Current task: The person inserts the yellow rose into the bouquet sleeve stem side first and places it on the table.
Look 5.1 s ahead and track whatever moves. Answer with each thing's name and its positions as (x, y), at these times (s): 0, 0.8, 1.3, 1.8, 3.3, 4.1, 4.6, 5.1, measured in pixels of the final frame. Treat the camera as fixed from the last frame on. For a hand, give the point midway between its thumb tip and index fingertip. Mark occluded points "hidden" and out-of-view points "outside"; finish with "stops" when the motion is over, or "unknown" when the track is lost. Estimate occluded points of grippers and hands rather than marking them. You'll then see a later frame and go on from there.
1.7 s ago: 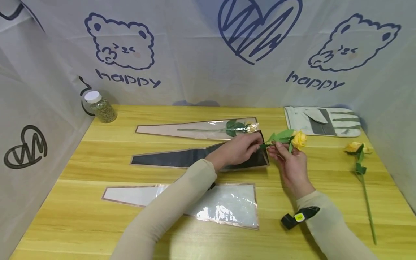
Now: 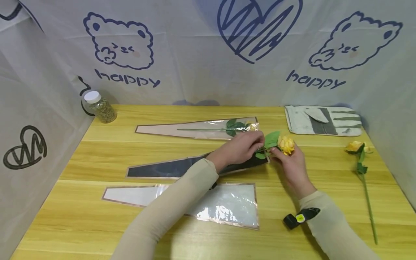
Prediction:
yellow rose: (261, 150) (247, 164) (240, 167) (233, 169) (220, 158) stops
white bouquet sleeve: (197, 205) (197, 205) (197, 205) (197, 205) (197, 205) (197, 205) (184, 199) (184, 198)
left hand: (258, 145) (261, 147) (259, 147) (258, 150) (242, 170) (246, 205) stops
right hand: (269, 142) (269, 146) (264, 150) (262, 153) (260, 175) (255, 203) (256, 199) (254, 197)

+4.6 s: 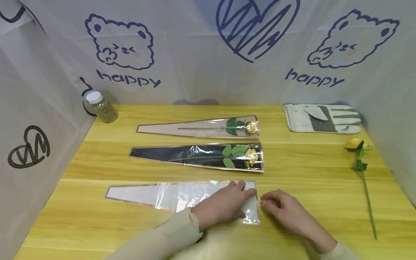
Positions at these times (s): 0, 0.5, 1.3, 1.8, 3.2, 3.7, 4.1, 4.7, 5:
right hand: (256, 196) (254, 195) (251, 205) (251, 205) (254, 204) (256, 205) (257, 205) (283, 183) (335, 170)

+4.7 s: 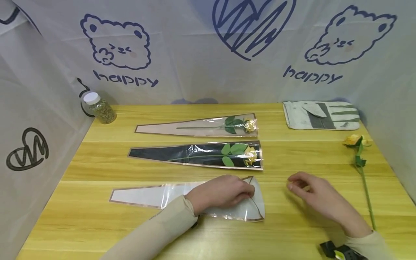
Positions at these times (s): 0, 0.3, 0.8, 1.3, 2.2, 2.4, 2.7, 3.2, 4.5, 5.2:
yellow rose: (362, 170) (362, 170) (362, 170) (356, 169) (331, 156) (328, 157) (324, 160) (310, 169) (290, 179) (281, 178)
left hand: (245, 194) (245, 194) (246, 193) (245, 194) (245, 193) (245, 193) (246, 193) (248, 194) (251, 184) (253, 179)
right hand: (282, 180) (334, 166) (355, 175) (351, 175) (314, 160) (310, 160) (305, 164) (295, 170) (276, 174) (282, 166)

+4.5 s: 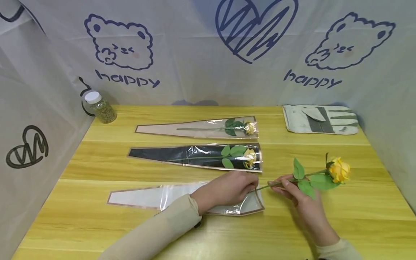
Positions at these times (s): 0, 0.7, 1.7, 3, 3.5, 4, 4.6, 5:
yellow rose: (292, 181) (285, 179) (273, 180) (267, 183) (265, 187) (260, 192) (256, 194) (251, 195)
left hand: (251, 186) (253, 181) (255, 180) (260, 180) (261, 181) (261, 180) stops
right hand: (275, 177) (281, 169) (282, 169) (278, 170) (278, 173) (271, 176) (274, 175) (271, 178)

